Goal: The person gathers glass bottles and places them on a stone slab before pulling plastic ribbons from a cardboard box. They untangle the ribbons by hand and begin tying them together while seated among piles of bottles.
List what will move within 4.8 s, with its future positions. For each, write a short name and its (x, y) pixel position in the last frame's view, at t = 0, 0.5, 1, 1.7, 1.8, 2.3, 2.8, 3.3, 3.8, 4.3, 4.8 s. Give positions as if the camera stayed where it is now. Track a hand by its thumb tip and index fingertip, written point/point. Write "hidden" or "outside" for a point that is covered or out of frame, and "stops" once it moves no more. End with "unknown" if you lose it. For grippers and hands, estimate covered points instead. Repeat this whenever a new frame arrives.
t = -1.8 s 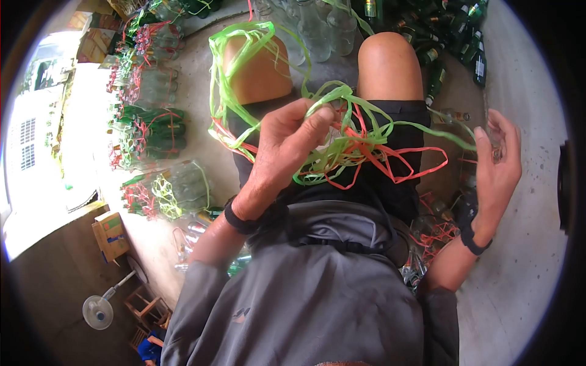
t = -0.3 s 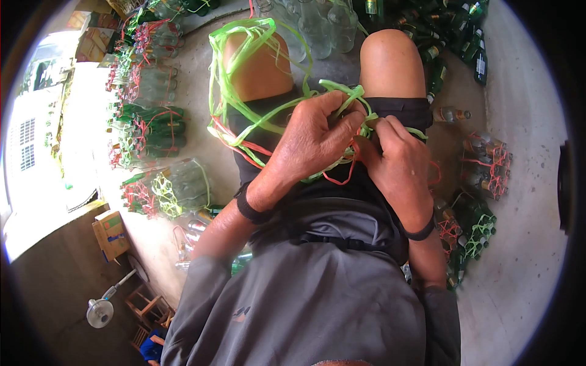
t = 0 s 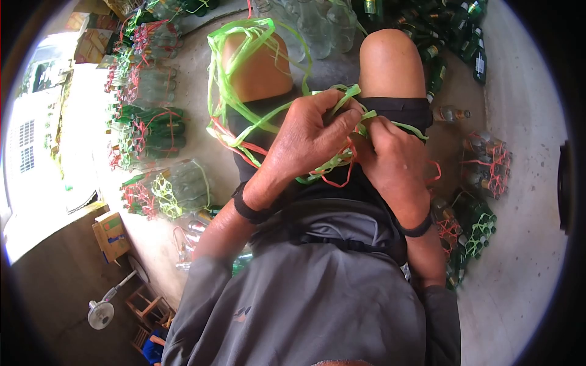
tangle of green and red plastic ribbons: (353, 119) (337, 132) (345, 135) (351, 133) (352, 133) (353, 145) (342, 142) (353, 145) (344, 156) (307, 131) (290, 123)
left hand: (355, 116)/(355, 116) (331, 88)/(330, 99) (335, 97)/(332, 84) (338, 167)/(346, 136) (336, 163)/(341, 141) (326, 164)/(334, 155) (313, 149)/(321, 125) (335, 149)/(340, 134) (334, 185)/(333, 173) (180, 136)/(201, 132) (139, 133)/(151, 125)
right hand: (363, 135)/(370, 130) (380, 155)/(381, 151) (401, 155)/(400, 154) (397, 178)/(393, 173) (399, 175)/(396, 170) (425, 141)/(428, 132) (437, 139)/(435, 136) (454, 147)/(451, 144) (467, 143)/(465, 140) (479, 137)/(478, 136) (493, 151)/(493, 147)

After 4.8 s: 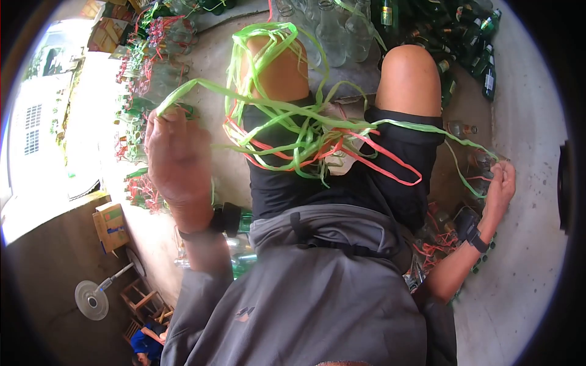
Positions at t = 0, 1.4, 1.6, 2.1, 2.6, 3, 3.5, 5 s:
tangle of green and red plastic ribbons: (307, 128) (335, 133) (318, 135) (314, 105) (300, 102) (295, 119) (307, 103) (346, 86)
left hand: (157, 124)/(170, 117) (162, 90)/(171, 76) (178, 85)/(195, 70) (211, 94)/(226, 90) (218, 111)/(221, 115) (227, 108)/(235, 117) (250, 104)/(259, 114) (248, 41)/(276, 34)
right hand: (497, 167)/(497, 163) (494, 216)/(493, 216) (494, 228)/(494, 228) (473, 147)/(473, 139) (385, 43)/(381, 23) (383, 28)/(384, 36) (459, 41)/(452, 45) (438, 140)/(442, 139)

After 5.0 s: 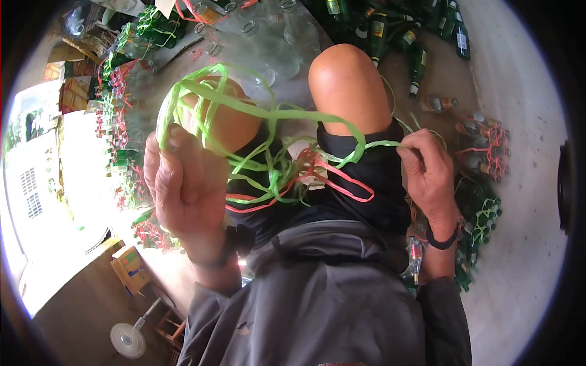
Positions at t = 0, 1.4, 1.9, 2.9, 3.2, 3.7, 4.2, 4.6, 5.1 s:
tangle of green and red plastic ribbons: (270, 146) (327, 169) (333, 179) (327, 195) (331, 195) (326, 203) (306, 225) (301, 241) (289, 231)
left hand: (155, 159)/(178, 131) (305, 189)/(305, 176) (318, 178)/(315, 169) (331, 179)/(345, 169) (329, 174)/(336, 169) (322, 194)/(320, 187) (294, 240)/(292, 220) (285, 235)/(296, 220) (300, 216)/(301, 209)
right hand: (404, 148)/(409, 146) (528, 169)/(522, 174) (464, 166)/(466, 149) (399, 209)/(396, 206) (408, 216)/(406, 210) (368, 190)/(356, 173) (328, 212)/(325, 204) (328, 245)/(322, 241) (334, 279)/(319, 283)

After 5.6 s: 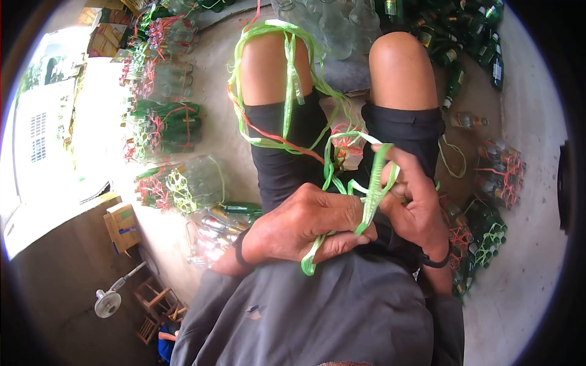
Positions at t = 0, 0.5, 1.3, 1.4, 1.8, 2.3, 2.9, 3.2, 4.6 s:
tangle of green and red plastic ribbons: (348, 178) (348, 186) (320, 128) (318, 124) (338, 122) (349, 132) (348, 151) (345, 149) (342, 158)
left hand: (359, 237)/(365, 229) (343, 186)/(355, 161) (297, 130)/(304, 127) (295, 128)/(303, 126) (325, 127)/(329, 121) (336, 141)/(349, 115) (331, 136)/(343, 94) (317, 133)/(327, 85) (316, 198)/(326, 178)
right hand: (383, 193)/(380, 151) (380, 201)/(376, 194) (420, 170)/(423, 131) (418, 172)/(417, 138) (420, 175)/(414, 166) (420, 168)/(420, 148) (411, 161)/(404, 168) (434, 160)/(423, 168) (450, 157)/(432, 158)

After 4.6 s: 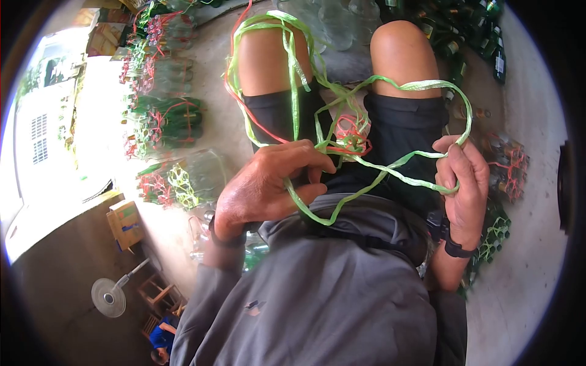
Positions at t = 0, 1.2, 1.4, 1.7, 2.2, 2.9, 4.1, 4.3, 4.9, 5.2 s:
tangle of green and red plastic ribbons: (343, 146) (337, 147) (339, 147) (340, 142) (343, 145) (334, 129) (371, 70) (431, 136) (314, 108) (298, 109)
left hand: (317, 188)/(327, 167) (314, 171)/(315, 166) (324, 169)/(321, 161) (335, 167)/(327, 150) (340, 166)/(334, 163) (186, 112)/(211, 116) (431, 144)/(465, 111) (406, 145)/(416, 132) (144, 44)/(162, 45) (96, 87)/(110, 86)
right hand: (454, 145)/(436, 146) (447, 151)/(431, 156) (448, 154)/(431, 159) (442, 157)/(426, 163) (442, 161)/(427, 167) (450, 155)/(441, 158) (429, 156)/(429, 159) (424, 151)/(426, 146) (444, 175)/(446, 177) (456, 169)/(457, 175)

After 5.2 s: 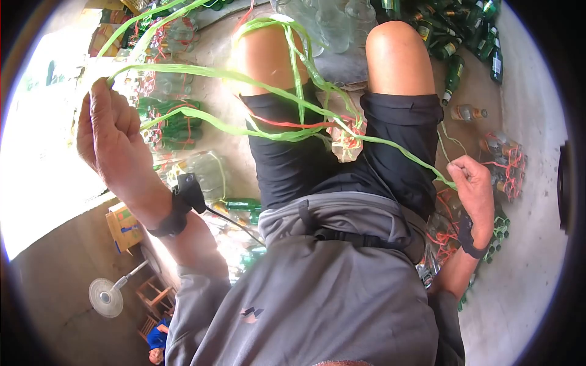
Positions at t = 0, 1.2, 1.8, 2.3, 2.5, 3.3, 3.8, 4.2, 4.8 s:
tangle of green and red plastic ribbons: (293, 105) (413, 154) (369, 158) (360, 151) (355, 153) (332, 156) (351, 127) (376, 118) (360, 109)
left hand: (101, 82)/(115, 82) (410, 216)/(424, 182) (389, 241)/(407, 220) (323, 221)/(319, 214) (312, 224)/(305, 214) (227, 187)/(227, 194) (200, 154)/(225, 156) (220, 116)/(242, 118) (266, 120)/(287, 125)
right hand: (452, 167)/(454, 173) (410, 196)/(458, 113) (492, 241)/(474, 248) (526, 166)/(517, 182) (519, 153)/(511, 162) (498, 138)/(488, 135) (485, 155)/(477, 159) (487, 136)/(490, 123) (443, 168)/(441, 159)

